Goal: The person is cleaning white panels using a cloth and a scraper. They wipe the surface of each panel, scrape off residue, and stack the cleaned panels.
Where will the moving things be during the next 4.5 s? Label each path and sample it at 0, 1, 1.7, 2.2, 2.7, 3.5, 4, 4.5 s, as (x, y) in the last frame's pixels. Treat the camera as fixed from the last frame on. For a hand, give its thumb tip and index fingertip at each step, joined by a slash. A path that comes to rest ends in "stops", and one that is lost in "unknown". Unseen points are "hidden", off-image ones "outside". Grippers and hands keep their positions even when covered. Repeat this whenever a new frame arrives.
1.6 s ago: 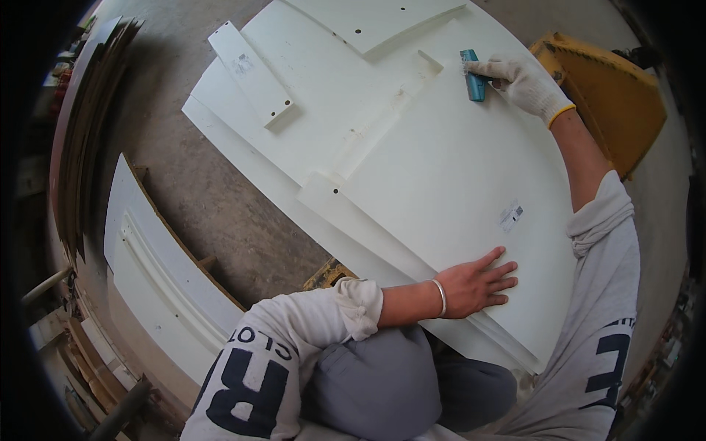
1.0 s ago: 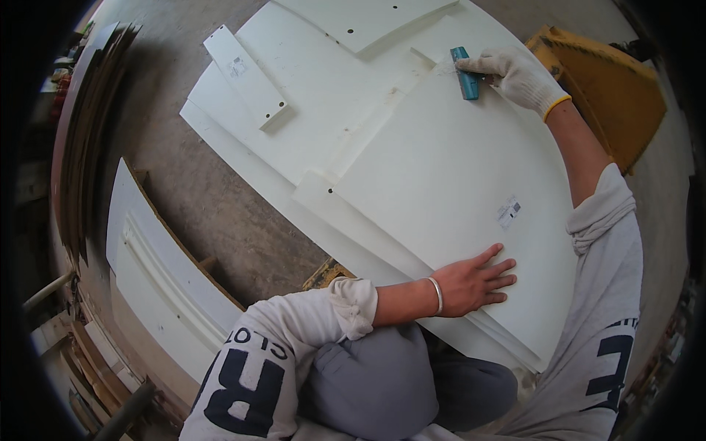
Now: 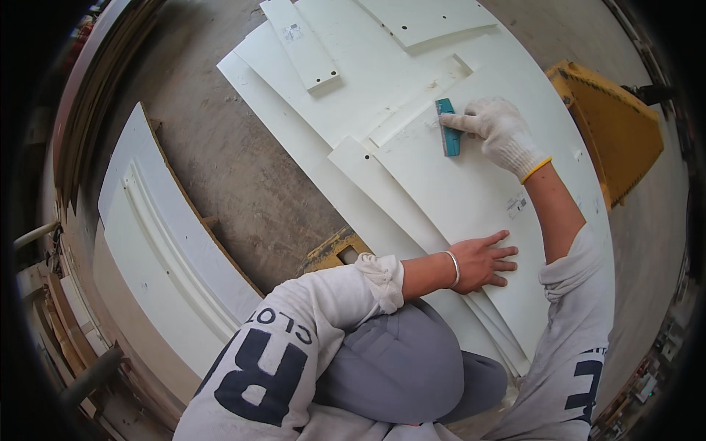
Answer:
teal scraper: (450, 128) (490, 89) (496, 91) (467, 88) (425, 141) (357, 219) (458, 188) (398, 150)
left hand: (480, 290)/(503, 283) (479, 292)/(502, 286) (477, 293)/(502, 287) (479, 293)/(502, 286) (478, 292)/(503, 284) (487, 281)/(507, 273) (424, 256)/(445, 233) (439, 275)/(472, 260)
right hand: (469, 132)/(443, 123) (513, 95)/(488, 79) (518, 97)/(494, 81) (495, 89)/(467, 80) (447, 139)/(415, 136) (394, 225)/(363, 205) (474, 207)/(467, 176) (431, 147)/(402, 137)

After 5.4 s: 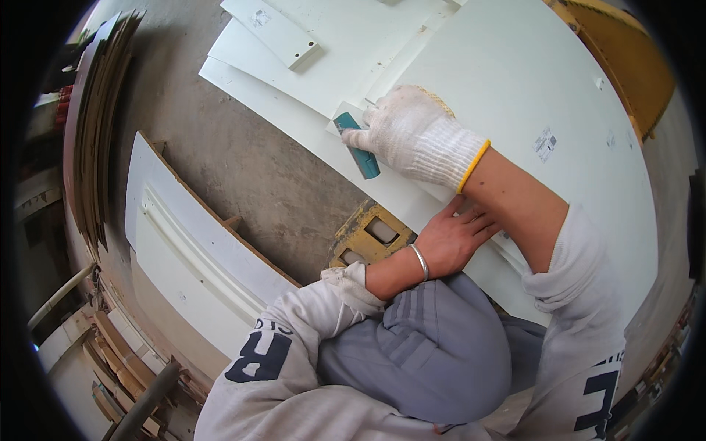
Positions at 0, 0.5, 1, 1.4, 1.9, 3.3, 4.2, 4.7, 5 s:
teal scraper: (360, 147) (551, 211) (562, 246) (553, 254) (570, 284) (559, 294) (532, 321) (528, 286) (531, 307)
large white panel with label: (552, 182) (552, 182) (552, 182) (547, 176) (544, 182) (544, 152) (542, 163) (539, 156) (532, 149)
left hand: (473, 243)/(501, 223) (381, 166)/(394, 137) (268, 152)/(246, 133) (502, 94)/(511, 70) (540, 144)/(559, 121) (467, 172)/(497, 157) (469, 177)/(507, 165) stops
right hand: (398, 141)/(374, 134) (553, 238)/(557, 186) (557, 281)/(568, 233) (548, 292)/(570, 251) (565, 313)/(579, 284) (549, 318)/(557, 306) (532, 343)/(534, 327) (531, 315)/(530, 292) (531, 329)/(534, 307)

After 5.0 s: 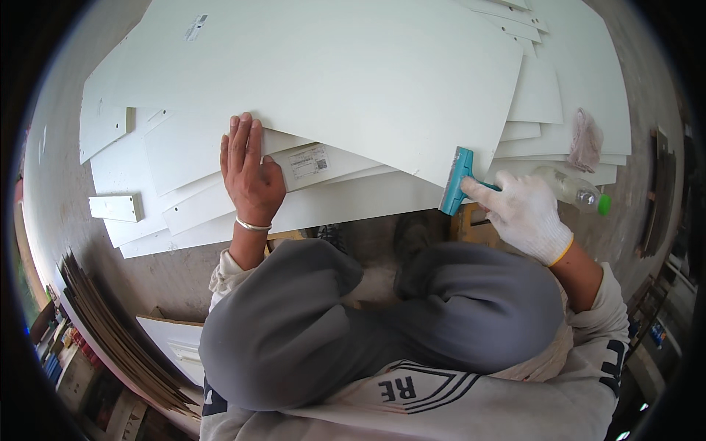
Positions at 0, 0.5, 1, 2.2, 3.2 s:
teal scraper: (460, 183) (297, 127) (195, 101) (120, 97) (453, 109)
large white panel with label: (314, 61) (316, 26) (316, 26) (316, 26) (305, 45)
left hand: (260, 161)/(259, 119) (234, 164)/(211, 134) (217, 171)/(192, 149) (267, 133)/(255, 103) (306, 138)/(312, 92)
right hand: (489, 204)/(461, 182) (351, 133)/(325, 116) (224, 88)/(221, 83) (125, 87)/(128, 84) (449, 146)/(456, 139)

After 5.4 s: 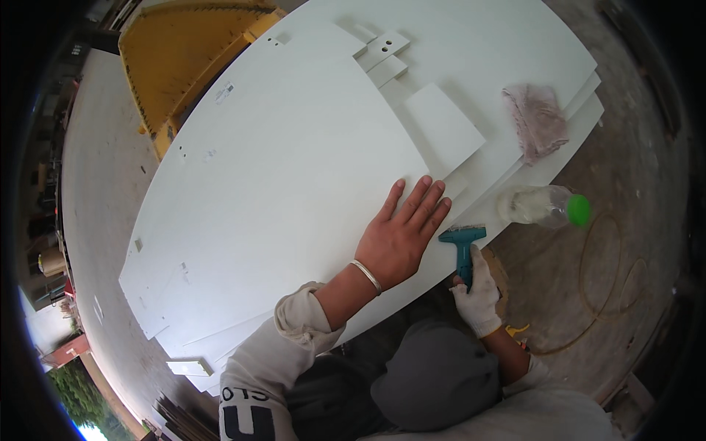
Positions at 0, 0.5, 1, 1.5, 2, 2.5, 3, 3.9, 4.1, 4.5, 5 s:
teal scraper: (463, 245) (444, 267) stops
pinkish cloth: (536, 121) (536, 121) (540, 123) (597, 151) (590, 237) (500, 256) (364, 271) (290, 145) (264, 168) (241, 308) (278, 287)
clear bottle with green cap: (541, 206) (541, 206) (541, 206) (527, 211) (543, 201) (403, 227) (189, 352) (275, 392) (285, 388) (279, 398) (279, 398)
large white panel with label: (281, 193) (282, 195) (258, 208) stops
left hand: (418, 232)/(446, 200) (377, 122)/(359, 87) (372, 89)/(366, 63) (502, 242)/(515, 187) (525, 220)/(517, 196) (386, 194)/(404, 179) (201, 289)/(202, 281) (280, 382)/(276, 389) (288, 382)/(285, 387) (232, 355)/(228, 349) (199, 266)/(178, 254)
right hand: (460, 282)/(476, 247) (476, 287)/(475, 256) (554, 155)/(557, 133) (610, 162)/(600, 143) (585, 240)/(580, 222) (526, 246)/(496, 214) (423, 239)/(362, 215) (300, 114)/(298, 100) (270, 179)/(275, 157) (268, 320)/(243, 301) (291, 317)/(274, 285)

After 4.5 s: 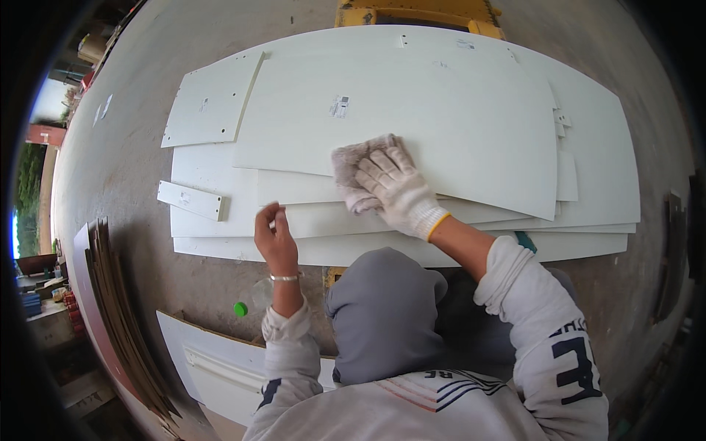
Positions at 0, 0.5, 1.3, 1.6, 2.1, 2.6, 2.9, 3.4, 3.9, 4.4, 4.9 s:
pinkish cloth: (364, 172) (426, 179) (553, 108) (545, 126) (451, 64) (496, 82) (443, 63) (550, 102) (312, 59) (287, 72) (251, 174)
left hand: (279, 212)/(277, 205) (317, 116)/(304, 92) (319, 124)/(312, 97) (317, 129)/(306, 100) (328, 126)/(317, 97) (323, 127)/(313, 98) (323, 125)/(310, 99) (336, 132)/(323, 103) (340, 136)/(332, 107) (376, 144)/(365, 118) (379, 149)/(361, 114)
right hand: (368, 202)/(361, 169) (403, 212)/(410, 178) (540, 105)/(555, 103) (534, 149)/(548, 135) (432, 73)/(440, 56) (476, 99)/(485, 83) (421, 80)/(425, 64) (535, 106)/(549, 99) (301, 72)/(303, 54) (282, 92)/(278, 73) (271, 193)/(256, 196)

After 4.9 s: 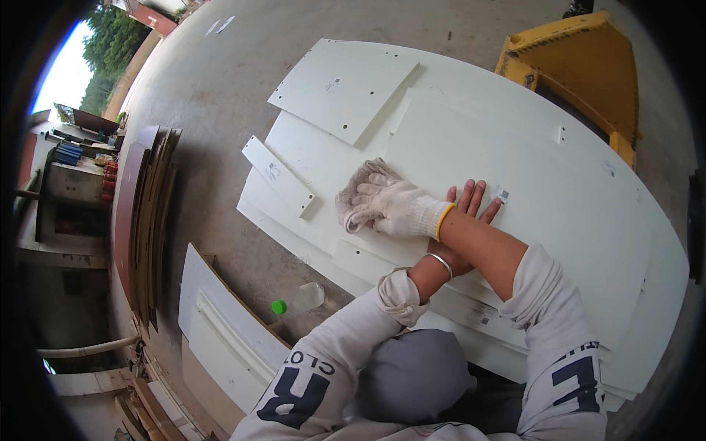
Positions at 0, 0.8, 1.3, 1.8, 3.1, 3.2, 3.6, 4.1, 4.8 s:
pinkish cloth: (364, 195) (368, 193) (425, 173) (452, 263) (621, 355) (620, 345) (566, 316) (613, 373) (620, 338)
large white panel with label: (524, 226) (525, 229) (549, 213) (540, 221) stops
left hand: (494, 240)/(498, 197) (493, 231)/(499, 197) (501, 244)/(502, 217) (445, 330)/(462, 315) unknown
right hand: (373, 221)/(356, 214) (373, 226)/(353, 218) (428, 196)/(420, 175) (470, 300)/(451, 280) (628, 357)/(621, 351) (627, 344)/(615, 346) (542, 342)/(556, 318) (616, 375)/(604, 377) (631, 340)/(620, 335)

